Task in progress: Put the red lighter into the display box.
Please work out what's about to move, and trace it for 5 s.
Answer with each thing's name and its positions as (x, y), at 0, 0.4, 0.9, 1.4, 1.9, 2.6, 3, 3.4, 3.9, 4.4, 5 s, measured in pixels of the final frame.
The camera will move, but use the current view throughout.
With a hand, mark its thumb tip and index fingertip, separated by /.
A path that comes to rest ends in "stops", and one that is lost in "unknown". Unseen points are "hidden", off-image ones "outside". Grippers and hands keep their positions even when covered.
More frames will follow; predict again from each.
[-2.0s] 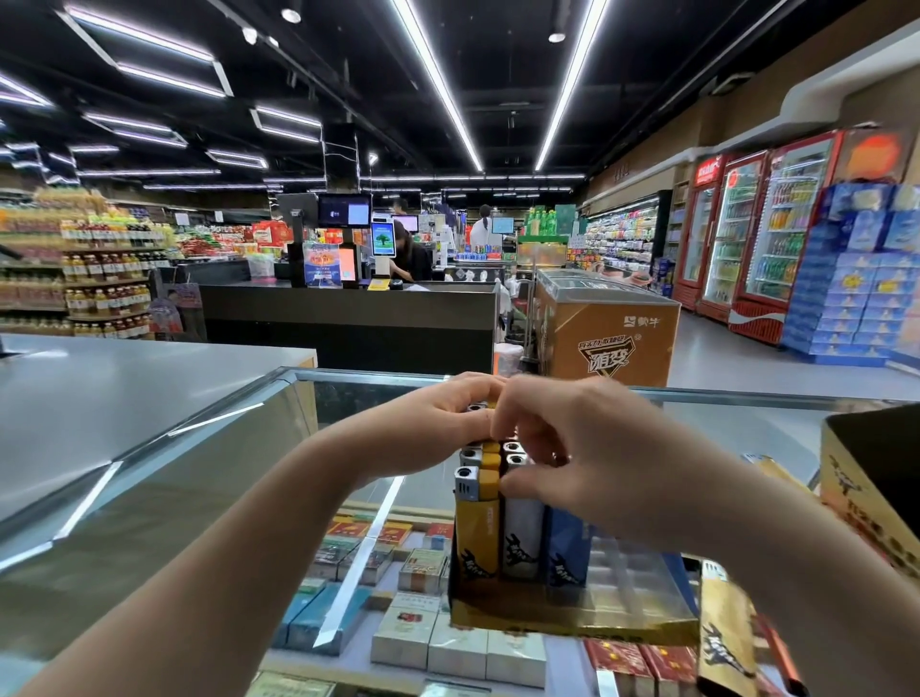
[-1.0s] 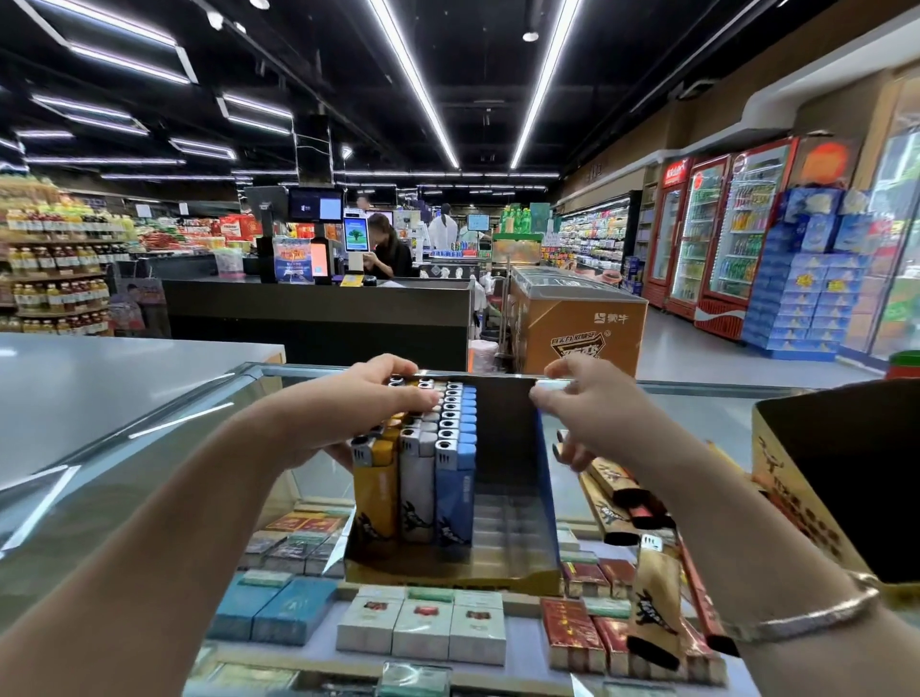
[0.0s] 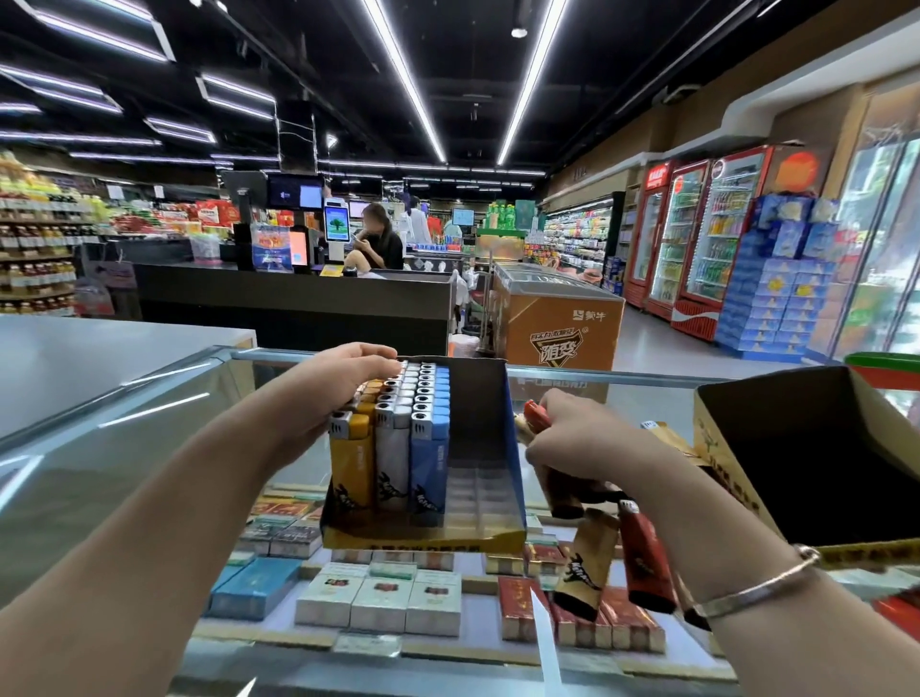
gold lighter: hidden (539, 369) (489, 396) (460, 349) (490, 413) (494, 415) (491, 404) (492, 406) (490, 393) (488, 403) (494, 403)
red lighter: hidden (566, 374) (500, 370) (538, 370) (537, 383) (541, 375) (540, 368) (540, 377) (532, 388) (534, 388) (530, 366)
red lighter: (540, 421) (594, 414) (575, 418) (562, 426) (561, 438) (569, 433) (575, 425) (573, 432) (564, 441) (564, 439) (577, 416)
left hand: (400, 366)/(401, 359) (406, 326)/(408, 303) (448, 399)/(483, 350) (455, 332)/(459, 313) (493, 366)/(505, 368) (478, 348)/(493, 368) (462, 329)/(480, 309) (487, 369)/(492, 372) (483, 352)/(492, 347) (490, 354)/(490, 354) (511, 368)/(536, 322)
right hand: (527, 452)/(536, 426) (539, 417)/(533, 393) (513, 408)/(487, 400) (503, 389)/(518, 378) (502, 410)/(510, 401) (514, 404)/(524, 402) (524, 402)/(529, 383) (519, 404)/(527, 390) (515, 415)/(522, 401) (517, 415)/(525, 402) (514, 370)/(505, 371)

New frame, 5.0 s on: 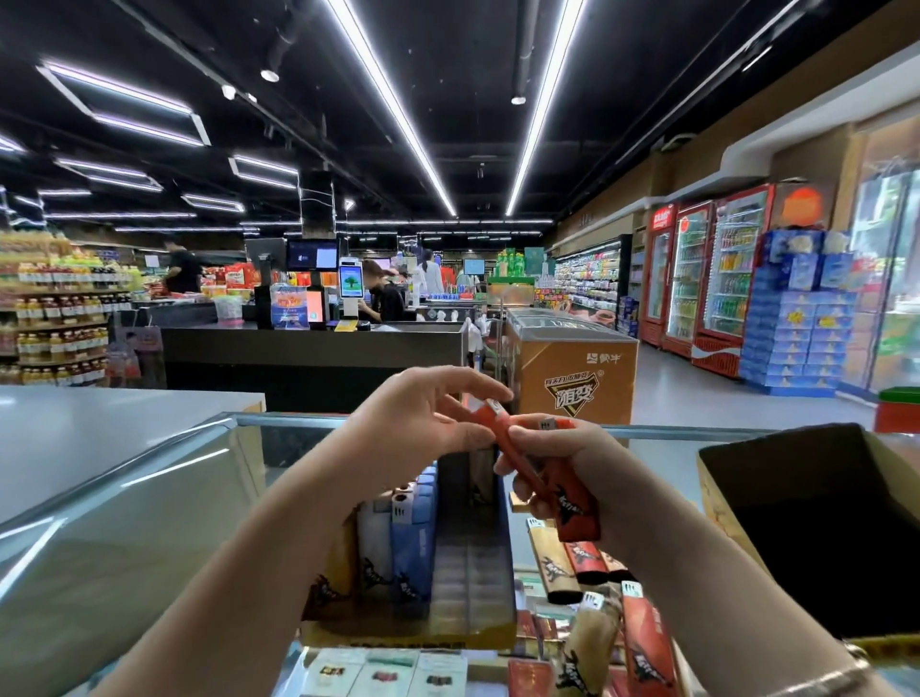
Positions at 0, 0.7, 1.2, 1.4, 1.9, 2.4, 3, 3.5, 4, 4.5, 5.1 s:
red lighter: (510, 443) (455, 432) (458, 456) (460, 457) (463, 450) (460, 461) (458, 485) (458, 485) hidden hidden hidden
red lighter: (569, 489) (521, 479) (523, 479) (524, 482) (523, 487) (521, 488) (553, 507) (531, 476) (461, 431) (459, 464) (458, 480)
left hand: (497, 440)/(518, 393) (450, 411)/(457, 393) (462, 427)/(474, 424) (462, 422)/(474, 424) (461, 423)/(470, 429) (456, 434)/(472, 435) (467, 449)/(477, 442) (494, 466)/(527, 406) (457, 421)/(464, 393) (466, 443)/(478, 433) (473, 448)/(478, 443)
right hand: (503, 440)/(492, 442) (492, 494)/(483, 439) (494, 506)/(480, 432) (493, 507)/(483, 428) (494, 504)/(482, 423) (493, 506)/(481, 425) (487, 506)/(489, 447) (515, 497)/(457, 423) (488, 477)/(505, 439) (490, 497)/(487, 446) (487, 487)/(484, 456)

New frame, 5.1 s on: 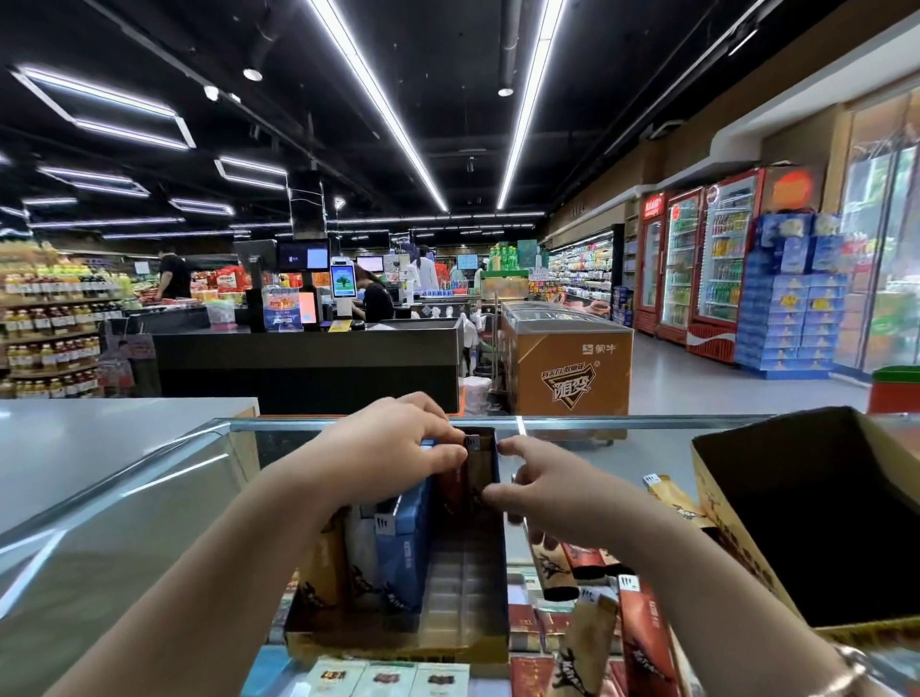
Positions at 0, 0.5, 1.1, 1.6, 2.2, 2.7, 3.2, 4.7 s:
red lighter: (584, 558) (584, 558) (567, 553) (553, 550) (507, 479) (473, 461) (442, 472) (449, 494)
gold lighter: hidden hidden hidden hidden hidden (527, 489) (555, 508) (503, 494)
red lighter: hidden hidden hidden hidden (555, 466) (554, 460) (571, 493) (541, 482)
left hand: (465, 447)/(470, 441) (431, 447)/(457, 434) (443, 449)/(460, 435) (445, 448)/(461, 435) (475, 443)/(486, 415) (450, 427)/(458, 409) (451, 438)/(463, 428) (482, 455)/(490, 428)
right hand: (480, 485)/(477, 454) (537, 500)/(603, 515) (510, 551)/(535, 514) (513, 552)/(515, 496) (482, 474)/(488, 401) (472, 444)/(486, 405) (503, 477)/(513, 438) (477, 435)/(470, 430)

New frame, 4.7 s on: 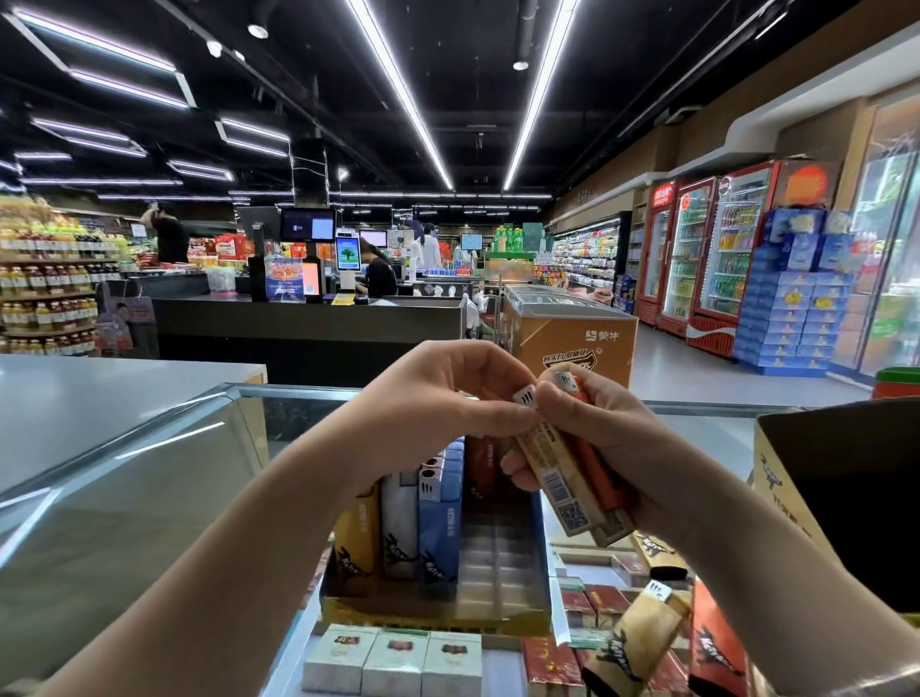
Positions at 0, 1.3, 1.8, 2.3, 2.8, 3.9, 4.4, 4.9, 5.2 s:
gold lighter: (555, 467) (506, 444) (512, 452) (512, 455) (515, 462) hidden hidden hidden hidden
gold lighter: (607, 523) (621, 542) (621, 544) (620, 537) (602, 417) (510, 427) (515, 457) (515, 463) (517, 464)
red lighter: (598, 457) (593, 485) (588, 486) (591, 481) (653, 421) (590, 477) stops
left hand: (537, 426)/(539, 399) (512, 406)/(522, 381) (520, 409)/(517, 401) (510, 421)/(527, 413) (556, 393)/(545, 402) (521, 406)/(528, 374) (518, 423)/(529, 417) (491, 416)/(532, 418) (528, 427)/(520, 420)
right hand: (535, 404)/(517, 401) (514, 458)/(525, 439) (516, 463)/(524, 433) (526, 462)/(528, 437) (615, 383)/(619, 353) (530, 466)/(510, 444) (523, 461)/(507, 441) (528, 461)/(511, 440) (524, 460)/(512, 435)

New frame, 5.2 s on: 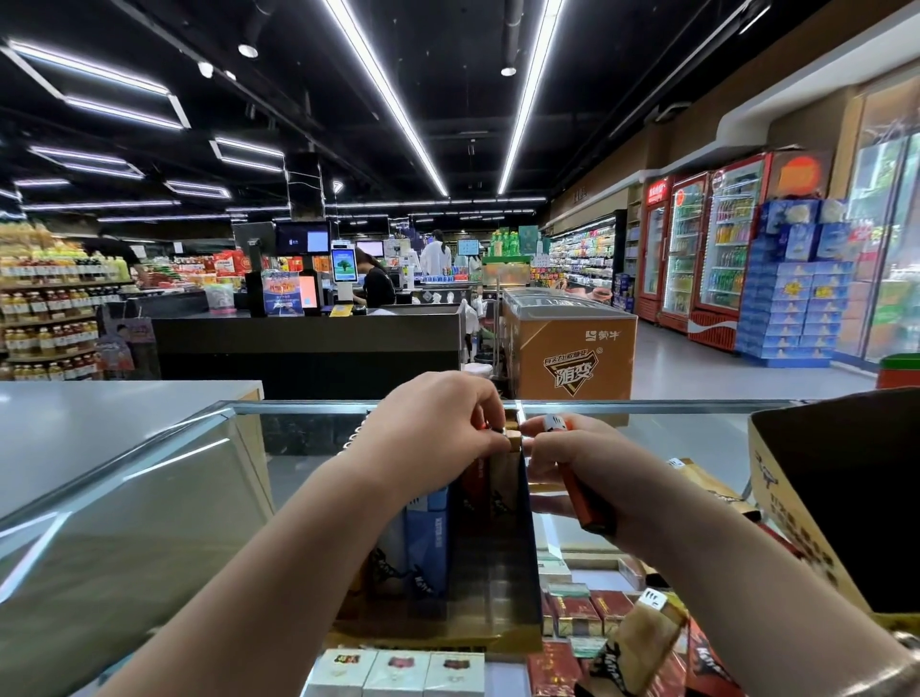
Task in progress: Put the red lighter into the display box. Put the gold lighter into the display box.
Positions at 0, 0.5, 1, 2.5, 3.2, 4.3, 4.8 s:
red lighter: (582, 481) (590, 457) (538, 420) (470, 476) (472, 484) stops
gold lighter: hidden hidden hidden hidden hidden (637, 451) (599, 487)
bunch of red lighters: hidden hidden hidden hidden (723, 529) (721, 527) (651, 494)
left hand: (517, 436)/(509, 428) (515, 408)/(517, 414) (541, 417)/(542, 406) (489, 439)/(489, 440) stops
right hand: (515, 469)/(503, 443) (532, 437)/(542, 408) (481, 453)/(506, 386) (504, 482)/(499, 420) (656, 487)/(660, 464) (629, 483)/(636, 461) (558, 526)/(584, 468)

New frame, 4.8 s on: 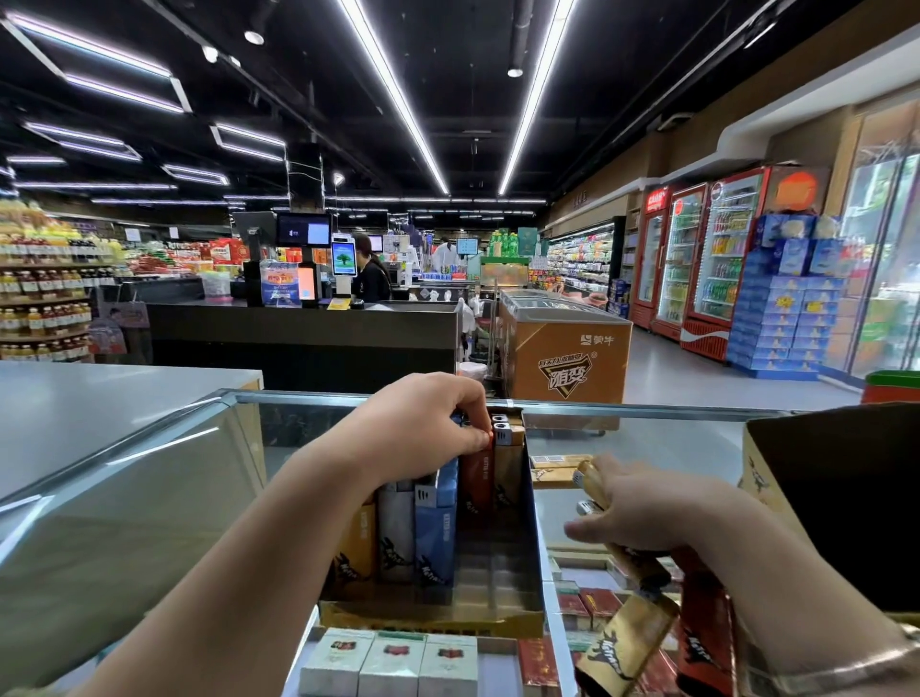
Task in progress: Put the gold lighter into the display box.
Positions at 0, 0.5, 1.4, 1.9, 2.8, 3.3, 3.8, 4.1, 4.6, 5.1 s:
gold lighter: (597, 486) (573, 477) (547, 398) (508, 377) (514, 478) (512, 471) (515, 478) stops
gold lighter: (632, 555) (626, 541) (572, 473) (583, 458) (590, 474) (590, 471) (595, 472) (593, 468) (581, 452) (661, 398)
bunch of red lighters: (646, 495) (588, 465) (596, 455) (613, 459) (603, 476) (605, 472) (605, 471) (608, 469) (606, 451) (613, 452)
left hand: (494, 432)/(492, 436) (495, 433)/(493, 435) (541, 395)/(539, 371) (485, 347)/(492, 327) (523, 446)/(519, 425) (504, 425)/(531, 423) (502, 433)/(531, 440) (515, 434)/(537, 440) (548, 414)/(557, 387) (536, 411)/(552, 388)
right hand: (557, 522)/(582, 468) (569, 517)/(578, 494) (522, 446)/(522, 433) (551, 417)/(543, 417) (535, 431)/(531, 433) (537, 428)/(532, 428) (537, 427)/(535, 428) (543, 429)/(536, 427) (524, 426)/(539, 409) (551, 401)/(537, 395)

